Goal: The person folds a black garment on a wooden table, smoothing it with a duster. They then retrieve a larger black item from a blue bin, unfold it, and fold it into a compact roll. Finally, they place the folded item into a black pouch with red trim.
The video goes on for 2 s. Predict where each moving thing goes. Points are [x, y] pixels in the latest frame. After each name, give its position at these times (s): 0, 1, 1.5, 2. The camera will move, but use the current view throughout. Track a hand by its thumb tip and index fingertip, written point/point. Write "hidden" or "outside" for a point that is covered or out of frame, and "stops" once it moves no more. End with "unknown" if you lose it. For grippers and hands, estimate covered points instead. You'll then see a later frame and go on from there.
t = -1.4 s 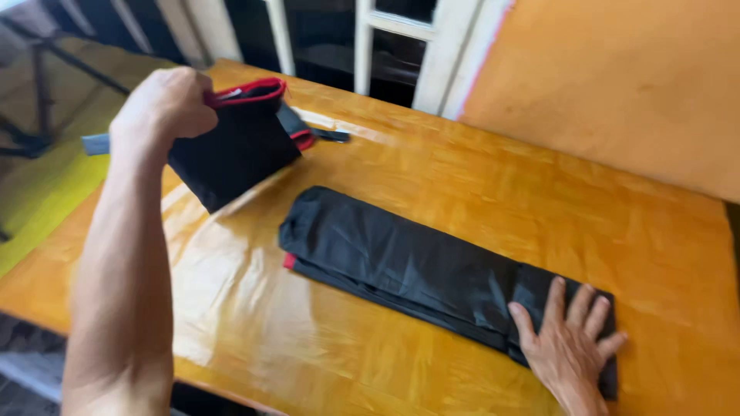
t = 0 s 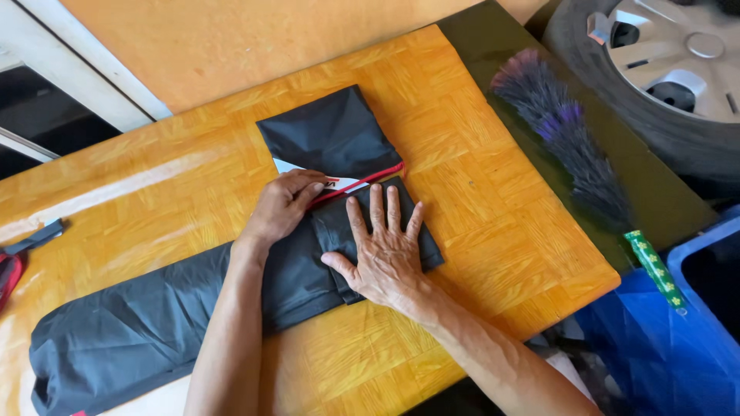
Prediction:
left hand: [322, 184]/[332, 179] [322, 220]/[305, 219] [327, 231]/[304, 220] [328, 234]/[295, 217]

